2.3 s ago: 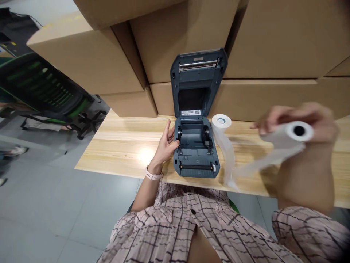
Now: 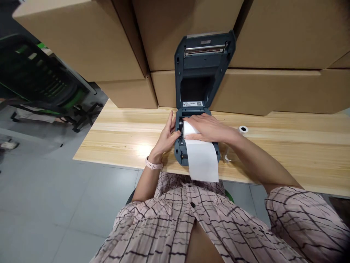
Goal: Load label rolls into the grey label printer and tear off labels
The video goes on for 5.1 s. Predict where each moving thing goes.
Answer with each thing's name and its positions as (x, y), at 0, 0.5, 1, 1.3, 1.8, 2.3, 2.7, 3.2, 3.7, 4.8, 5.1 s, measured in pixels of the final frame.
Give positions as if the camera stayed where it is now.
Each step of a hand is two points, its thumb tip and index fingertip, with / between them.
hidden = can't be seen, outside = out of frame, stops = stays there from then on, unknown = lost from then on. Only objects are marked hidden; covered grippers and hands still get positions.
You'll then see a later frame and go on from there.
grey label printer: (197, 107) (197, 109) (197, 109) (197, 108) (197, 111) (200, 110) (199, 133) (198, 134) (197, 133) (197, 134) (199, 131)
left hand: (181, 131)/(171, 109) (181, 131)/(173, 109) (182, 131)/(174, 110) (182, 130)/(174, 110) (171, 110)/(165, 90) (177, 47)/(191, 52) (185, 161)/(193, 146) (180, 164)/(191, 153) (171, 170)/(175, 169) (181, 164)/(173, 142) (176, 159)/(175, 136)
right hand: (184, 136)/(183, 123) (189, 162)/(186, 146) (188, 167)/(185, 149) (189, 167)/(185, 151) (196, 177)/(188, 162) (203, 179)/(195, 170) (210, 184)/(207, 182) (205, 146)/(218, 123) (206, 147)/(220, 124) unknown

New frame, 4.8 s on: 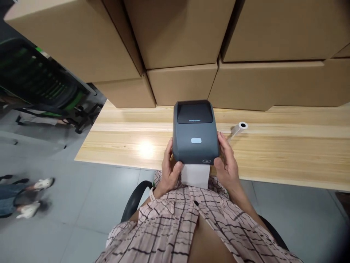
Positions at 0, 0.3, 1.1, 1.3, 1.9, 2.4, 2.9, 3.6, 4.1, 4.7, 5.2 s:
grey label printer: (195, 133) (196, 130) (194, 108) (194, 107) (194, 105) (195, 108) stops
large white label roll: hidden hidden (192, 127) (192, 127) (191, 128) (231, 111) (219, 113) stops
small white paper roll: (240, 128) (240, 128) (240, 128) (240, 128) (240, 128) (240, 128) (240, 128) (239, 129) (325, 142) (191, 135) (193, 134)
left hand: (179, 163)/(171, 142) (173, 158)/(171, 136) (182, 129)/(177, 111) (182, 130)/(174, 111) (179, 133)/(172, 110) (178, 133)/(175, 111) (178, 134)/(176, 113) stops

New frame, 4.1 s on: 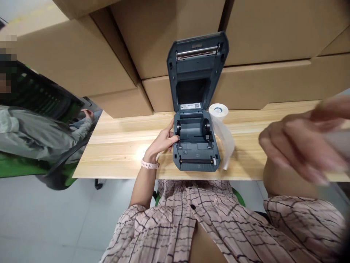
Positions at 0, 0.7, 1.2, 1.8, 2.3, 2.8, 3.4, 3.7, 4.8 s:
grey label printer: (195, 112) (195, 111) (194, 111) (195, 110) (195, 110) (196, 113) (196, 138) stops
small white paper roll: (336, 142) (193, 141) (194, 139) (194, 139) (194, 138) (194, 139) hidden hidden hidden
left hand: (178, 139)/(174, 119) (179, 139)/(175, 119) (179, 138)/(175, 119) (186, 135)/(177, 118) (186, 135)/(177, 119) (163, 117)/(168, 115) (187, 151)/(174, 130) (185, 152)/(173, 131) (191, 184)/(192, 174)
right hand: (339, 140)/(267, 111) (191, 144)/(183, 139) (197, 181)/(186, 161) (207, 170)/(185, 163) (203, 179)/(190, 167) (246, 46)/(209, 51) (209, 159)/(204, 142) (211, 158)/(202, 144) (195, 160)/(194, 148)

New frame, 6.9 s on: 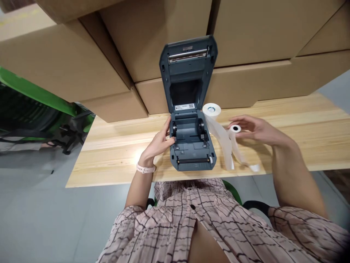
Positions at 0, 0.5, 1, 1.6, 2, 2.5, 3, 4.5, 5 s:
grey label printer: (189, 112) (189, 113) (189, 112) (188, 111) (189, 111) (189, 111) (188, 111) (190, 136) (191, 137)
large white label roll: (211, 115) (211, 115) (226, 102) (189, 133) (187, 132) (186, 131) (188, 130) hidden hidden
left hand: (178, 139)/(174, 115) (177, 138)/(172, 114) (177, 138)/(171, 114) (175, 139)/(172, 117) (175, 139)/(172, 119) (175, 138)/(174, 120) (184, 142)/(174, 119) (180, 154)/(166, 133) (171, 166)/(169, 167)
right hand: (234, 135)/(229, 123) (219, 122)/(210, 104) (212, 113)/(201, 108) (186, 144)/(184, 132) (182, 141)/(180, 130) (190, 171)/(179, 159) (191, 173)/(179, 162) (209, 157)/(212, 132) (211, 158)/(214, 131)

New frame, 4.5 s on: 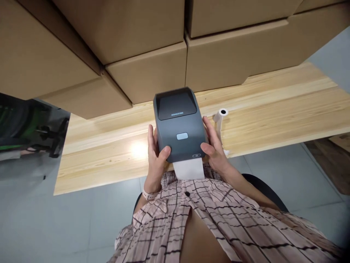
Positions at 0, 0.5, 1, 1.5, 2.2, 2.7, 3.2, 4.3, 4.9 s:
grey label printer: (179, 125) (180, 126) (180, 127) (178, 128) (180, 128) (180, 117) (175, 98) (175, 95) (176, 97)
large white label roll: hidden hidden hidden hidden hidden (176, 121) (176, 121) (176, 120) (198, 97)
left hand: (169, 147)/(152, 125) (161, 161)/(159, 161) (188, 177)/(184, 184) (167, 161)/(151, 141) (171, 166)/(156, 139) (140, 128)/(143, 111) (167, 127)/(157, 109) (163, 126)/(161, 113) (163, 129)/(161, 112)
right hand: (200, 145)/(202, 117) (202, 146)/(203, 116) (200, 145)/(202, 118) (185, 142)/(182, 145) unknown

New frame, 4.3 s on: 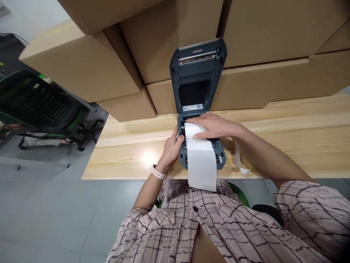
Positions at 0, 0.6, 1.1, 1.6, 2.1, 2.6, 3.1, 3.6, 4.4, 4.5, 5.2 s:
grey label printer: (197, 110) (198, 112) (197, 112) (198, 111) (198, 110) (198, 110) (197, 111) (197, 110) (197, 114) (197, 113) (200, 136)
large white label roll: (195, 131) (221, 112) (226, 108) (222, 111) stops
small white paper roll: (240, 133) (240, 133) (240, 133) (240, 133) (281, 157) (199, 140) (198, 139) (198, 139) (198, 138) (198, 138) hidden
right hand: (193, 137)/(186, 123) (225, 132)/(212, 82) (221, 114)/(224, 94) (243, 126)/(235, 110) (269, 161)/(245, 152) (198, 144)/(189, 133) (199, 163)/(188, 154) (197, 162)/(192, 153) (258, 9)/(215, 23) (260, 9)/(212, 28) (217, 159)/(212, 145)

